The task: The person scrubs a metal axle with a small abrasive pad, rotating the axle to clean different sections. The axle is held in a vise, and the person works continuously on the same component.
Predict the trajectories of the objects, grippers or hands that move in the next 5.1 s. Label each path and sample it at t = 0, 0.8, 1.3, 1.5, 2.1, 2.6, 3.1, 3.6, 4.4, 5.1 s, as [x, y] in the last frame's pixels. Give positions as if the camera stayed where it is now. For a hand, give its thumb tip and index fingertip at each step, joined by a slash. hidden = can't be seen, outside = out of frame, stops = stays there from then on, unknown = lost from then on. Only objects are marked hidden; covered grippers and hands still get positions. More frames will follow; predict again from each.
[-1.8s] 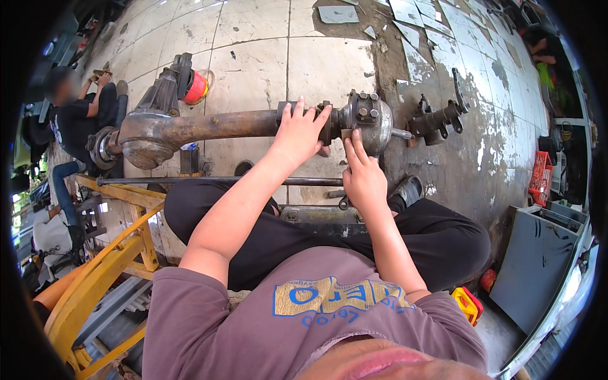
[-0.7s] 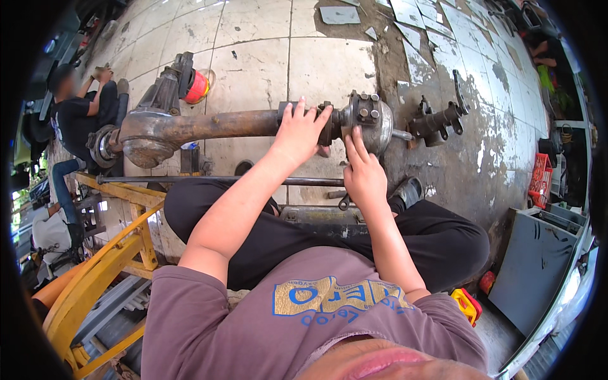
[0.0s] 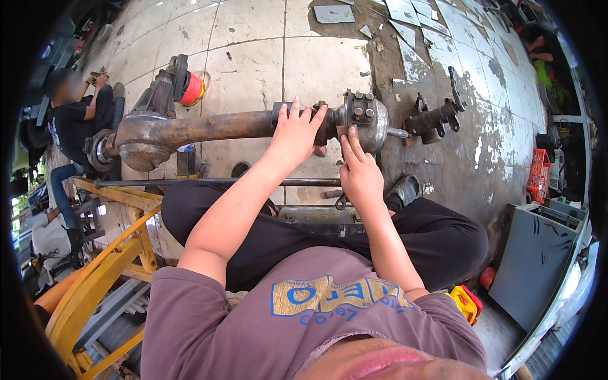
small brown abrasive pad: [344, 131] [343, 128] [364, 133] [372, 135] [380, 118] [349, 149] [350, 139] [340, 162] [346, 115] [343, 116]
left hand: [309, 145]/[323, 104] [309, 144]/[322, 104] [312, 142]/[325, 102] [317, 143]/[328, 102] [350, 134]/[330, 96] [324, 110]/[331, 92] [316, 111]/[328, 89] [326, 117]/[330, 87] [315, 134]/[324, 105] [312, 133]/[321, 103]
right hand: [347, 168]/[344, 136] [346, 165]/[342, 134] [369, 163]/[365, 140] [380, 165]/[373, 142] [386, 151]/[381, 121] [369, 164]/[349, 146] [371, 163]/[353, 144] [354, 187]/[335, 164] [346, 144]/[344, 121] [337, 149]/[340, 126]

